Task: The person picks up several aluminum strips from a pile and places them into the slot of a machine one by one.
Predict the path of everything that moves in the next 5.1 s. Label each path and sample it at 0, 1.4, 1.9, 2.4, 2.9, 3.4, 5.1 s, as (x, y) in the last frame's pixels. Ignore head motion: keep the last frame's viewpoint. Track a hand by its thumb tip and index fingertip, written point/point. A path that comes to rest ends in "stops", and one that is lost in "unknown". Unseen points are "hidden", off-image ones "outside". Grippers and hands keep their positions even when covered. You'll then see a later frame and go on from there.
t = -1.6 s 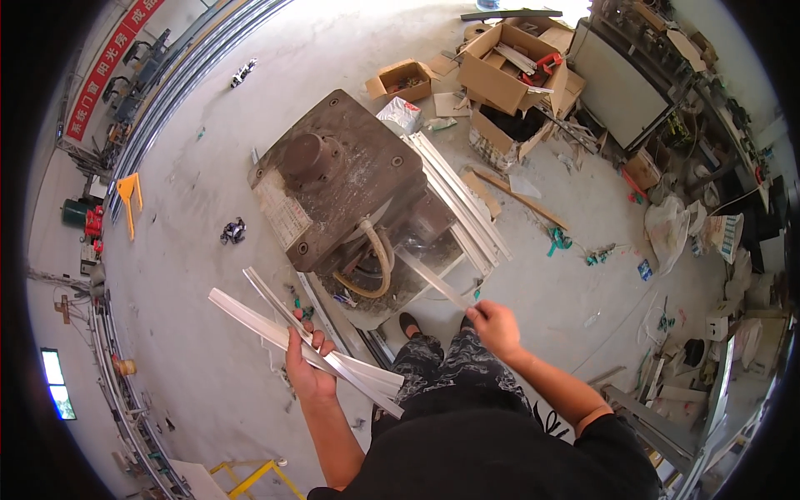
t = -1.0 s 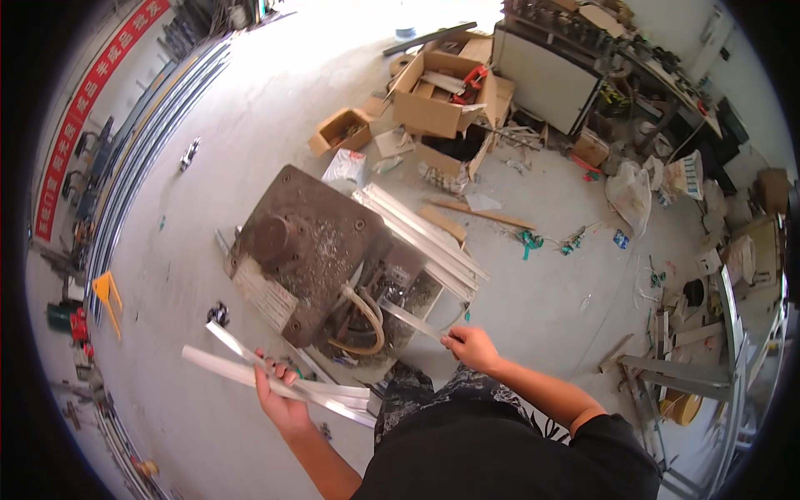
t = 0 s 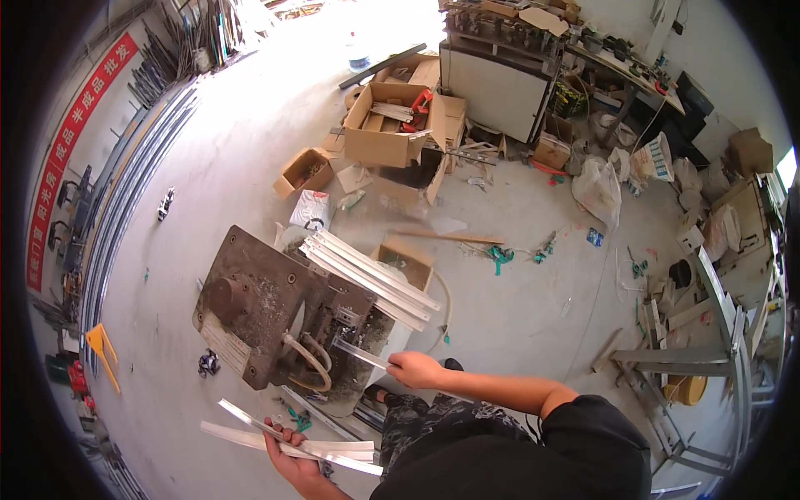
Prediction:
bunch of aluminum strips: (294, 445) (285, 438) (293, 452) (308, 452) (241, 429) (231, 394) (272, 399)
aluminum strip: (368, 357) (391, 365) (384, 353) (369, 360) (371, 359) (377, 358) (386, 260)
left hand: (263, 432)/(265, 420) (262, 423)/(266, 410) (266, 441)/(269, 428) (275, 439)/(279, 427) (215, 417)/(216, 406) (208, 375)/(212, 366) (282, 396)/(282, 375)
right hand: (388, 369)/(396, 371) (431, 381)/(429, 383) (418, 362)/(421, 368) (396, 373)/(398, 375) (394, 370)/(395, 376) (400, 369)/(402, 375) (390, 268)/(393, 262)

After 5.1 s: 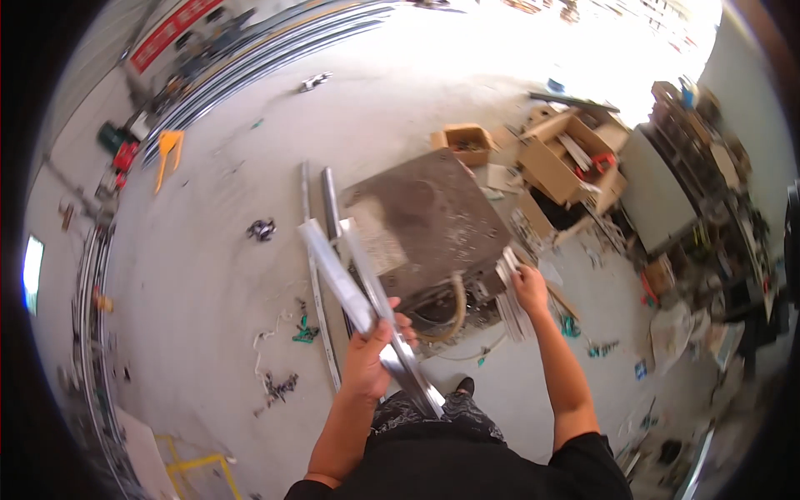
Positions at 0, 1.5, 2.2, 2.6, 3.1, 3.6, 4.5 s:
bunch of aluminum strips: (369, 317) (324, 367) (325, 354) (300, 320) (315, 347) (327, 387) (336, 375)
aluminum strip: hidden (477, 349) (457, 345) (462, 347) (460, 341) (468, 360) (477, 364)
left hand: (387, 323)/(392, 302) (306, 343)/(308, 326) (308, 333)/(310, 317) (284, 295)/(290, 281) (297, 321)/(302, 305) (311, 367)/(313, 352) (323, 351)/(327, 336)
right hand: (513, 275)/(517, 271) (504, 375)/(504, 384) (477, 378)/(477, 386) (480, 379)/(480, 388) (475, 370)/(474, 379) (468, 361)/(471, 360) (474, 373)/(469, 379)

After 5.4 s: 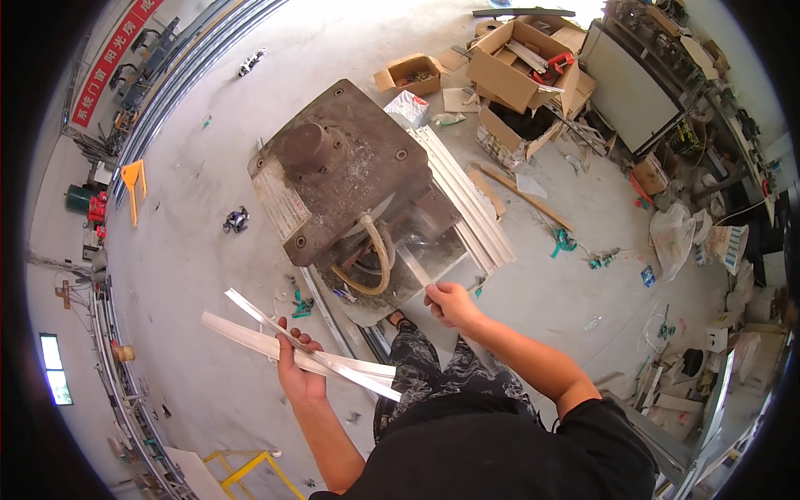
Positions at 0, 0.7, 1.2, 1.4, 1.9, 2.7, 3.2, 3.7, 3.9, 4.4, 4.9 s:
bunch of aluminum strips: hidden (248, 304) (277, 311) (298, 333) (311, 337) (297, 300) (302, 311) (294, 349) (295, 353) (290, 328) (269, 304)
aluminum strip: (431, 287) (440, 290) (446, 300) (445, 302) (431, 283) hidden hidden hidden hidden hidden hidden
aluminum strip: hidden hidden hidden hidden hidden hidden (470, 262) (439, 273) (438, 272) (427, 277) (432, 282)
right hand: (428, 285)/(427, 300) (436, 287)/(435, 304) (443, 295)/(439, 306) (448, 305)/(445, 313) (455, 316)/(460, 325) (481, 237)/(482, 233) (497, 313)/(496, 317) (471, 295)/(477, 300) (469, 296)/(473, 302) (448, 302)/(451, 310) (451, 305)/(455, 313)

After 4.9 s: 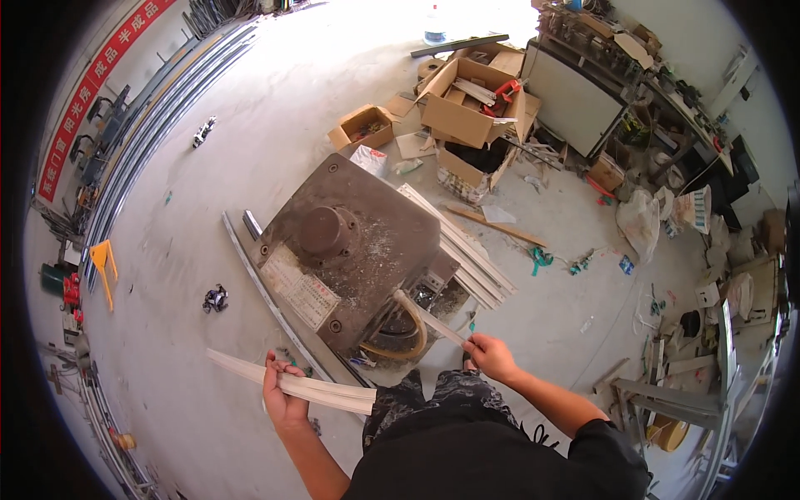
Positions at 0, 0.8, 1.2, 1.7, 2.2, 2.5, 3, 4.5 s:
bunch of aluminum strips: (294, 385) (362, 431) (367, 421) (366, 417) (364, 418) (360, 413) (317, 399) (342, 414)
aluminum strip: (442, 329) (461, 344) (527, 362) (454, 343) (458, 328) (442, 328) (435, 327) (433, 326)
left hand: (271, 362)/(270, 351) (331, 415)/(330, 404) (342, 403)/(340, 393) (342, 397)/(340, 386) (338, 400)/(337, 387) (335, 394)/(334, 383) (296, 380)/(301, 369) (314, 399)/(320, 385)
right hand: (466, 345)/(470, 351) (446, 336)/(447, 335) (526, 368)/(511, 370) (488, 359)/(481, 356) (480, 338)/(482, 346) (468, 346)/(471, 354) (458, 343)/(459, 352) (459, 346)/(461, 347)

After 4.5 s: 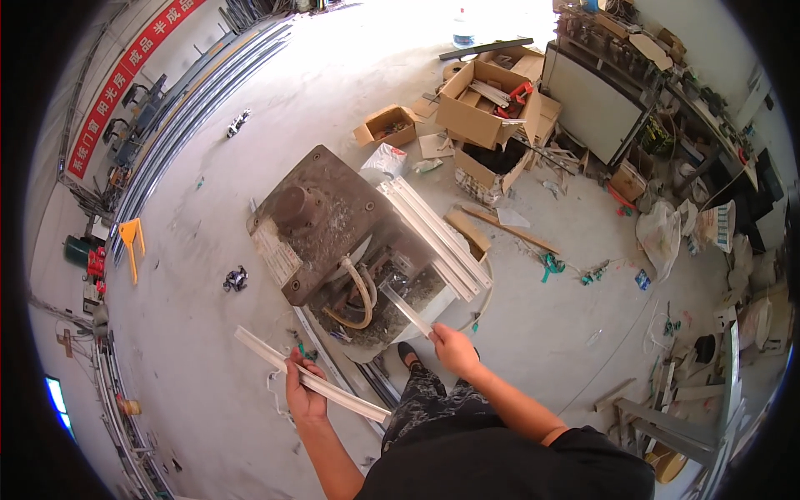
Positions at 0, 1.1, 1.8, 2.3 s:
bunch of aluminum strips: (310, 380) (299, 336) (285, 378) (308, 383)
aluminum strip: hidden hidden (442, 373) (427, 317)
left hand: (287, 361)/(295, 351) (298, 332)/(306, 320) (248, 366)/(253, 357) (277, 366)/(278, 361)
right hand: (433, 335)/(437, 337) (347, 367)/(352, 355) (504, 385)/(503, 376) (465, 337)/(469, 349)

